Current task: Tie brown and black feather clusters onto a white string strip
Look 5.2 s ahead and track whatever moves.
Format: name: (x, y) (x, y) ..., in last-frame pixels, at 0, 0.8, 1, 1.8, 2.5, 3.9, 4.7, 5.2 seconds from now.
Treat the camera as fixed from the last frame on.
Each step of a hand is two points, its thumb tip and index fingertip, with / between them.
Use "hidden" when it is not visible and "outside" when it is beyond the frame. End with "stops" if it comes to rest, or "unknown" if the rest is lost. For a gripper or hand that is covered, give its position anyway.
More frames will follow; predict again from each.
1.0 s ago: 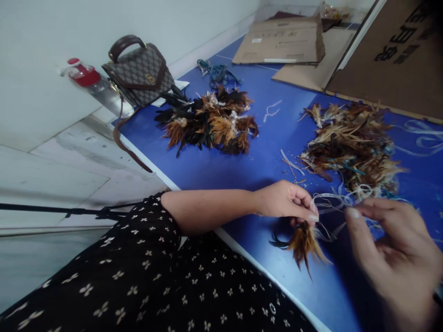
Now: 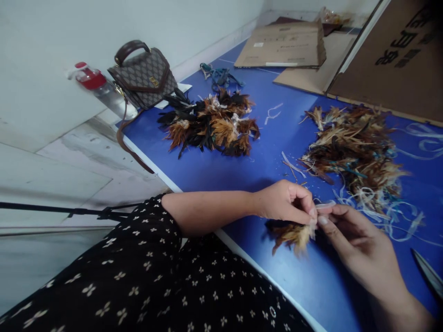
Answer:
brown and black feather bundle: (294, 234) (299, 226) (300, 226) (308, 234) (284, 229) (298, 218) (301, 210) (306, 214)
white string strip: (321, 208) (324, 217) (324, 216) (322, 216) (311, 214) (315, 227) (312, 232) (312, 231)
left hand: (315, 232)/(309, 217) (322, 219)/(315, 216) (319, 216)/(313, 213) (329, 225)/(313, 210) (316, 221)/(302, 207) (312, 208)/(301, 199) (311, 217)/(305, 217) (319, 215)/(318, 220)
right hand: (317, 221)/(317, 212) (320, 219)/(319, 212) (321, 217)/(322, 213) (315, 221)/(323, 228) (318, 224)/(319, 229) (325, 229)/(320, 223) (316, 219)/(317, 214) (320, 219)/(321, 213)

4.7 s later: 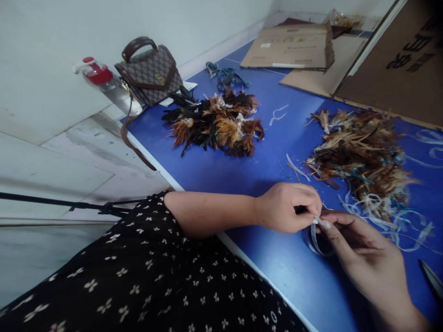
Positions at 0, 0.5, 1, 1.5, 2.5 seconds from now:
brown and black feather bundle: (305, 214) (310, 219) (310, 220) (309, 226) (306, 227)
left hand: (315, 222)/(309, 221) (324, 221)/(322, 225) (324, 216)/(326, 222) (324, 219)/(326, 226) (325, 218)/(324, 226)
right hand: (320, 225)/(321, 219) (325, 224)/(325, 218) (324, 224)/(324, 214) (325, 230)/(327, 225) (329, 227)/(332, 224)

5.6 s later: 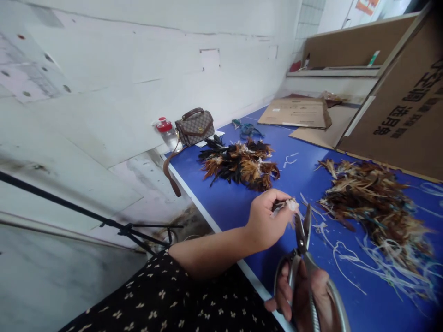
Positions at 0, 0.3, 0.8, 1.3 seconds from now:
brown and black feather bundle: (287, 207) (286, 212) (263, 181) (271, 173)
large silver scissors: (302, 251) (302, 249) (336, 285) (375, 326)
left hand: (295, 205)/(291, 203) (297, 207)/(289, 207) (261, 180)/(263, 179) (281, 205)/(285, 192)

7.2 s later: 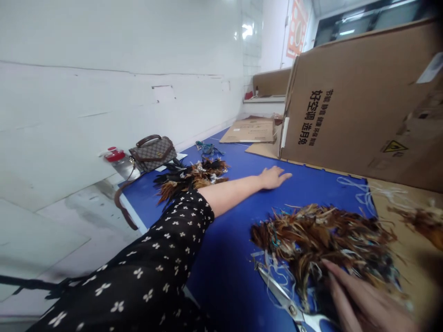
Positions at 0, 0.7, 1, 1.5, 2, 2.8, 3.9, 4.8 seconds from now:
pile of brown feathers and string scraps: (322, 244) (302, 234) stops
light brown feather cluster: hidden hidden hidden (305, 198) (237, 219) (248, 232) (243, 223) (238, 231)
left hand: (293, 177)/(291, 174) (264, 200)/(271, 203) (243, 212)/(245, 225) (241, 204)/(246, 212) (234, 205)/(246, 210) (248, 225)/(251, 223) (243, 227)/(253, 219) (245, 218)/(244, 218)
right hand: (334, 288)/(326, 263) (335, 247)/(349, 222) unknown

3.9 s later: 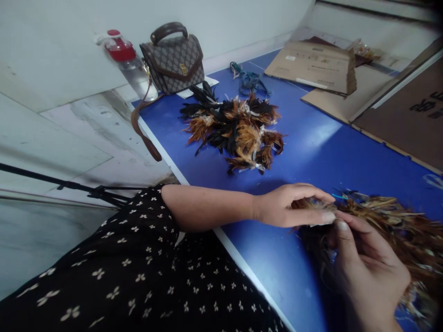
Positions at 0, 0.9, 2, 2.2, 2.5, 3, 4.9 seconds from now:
light brown feather cluster: (315, 207) (297, 209) (292, 202) (289, 200) (290, 210) (290, 209) (295, 214)
left hand: (331, 221)/(338, 211) (311, 198)/(313, 200) (316, 180)/(311, 191) (303, 176)/(304, 186) (318, 186)/(314, 200) (319, 193)/(323, 203) (312, 217)/(304, 215)
right hand: (335, 224)/(338, 212) (379, 221)/(381, 219) (311, 214)/(309, 213) (313, 220)/(314, 211) (308, 224)/(306, 214) (301, 231)/(299, 222) (325, 236)/(331, 229)

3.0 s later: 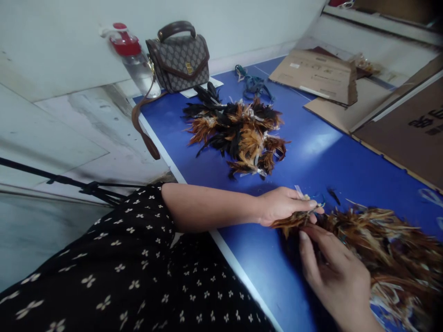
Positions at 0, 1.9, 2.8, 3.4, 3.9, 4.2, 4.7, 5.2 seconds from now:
light brown feather cluster: (291, 218) (295, 222) (304, 221) (304, 223) (307, 227) (305, 223) (305, 225) (306, 230)
brown feather cluster: (303, 219) (304, 218) (310, 225) (311, 226) (313, 230) (311, 227) (311, 229) (313, 233)
left hand: (321, 203)/(325, 214) (313, 227)/(304, 224) (318, 239)/(308, 230) (318, 240)/(307, 231) (318, 245)/(305, 233) (317, 239)/(303, 229) (316, 241)/(303, 232) (315, 246)/(303, 236)
right hand: (301, 241)/(300, 231) (325, 246)/(331, 240) (352, 244)/(355, 243) (320, 241)/(323, 241) (314, 239)/(319, 239) (317, 242)/(321, 241) (316, 240)/(323, 236) (317, 242)/(320, 245)

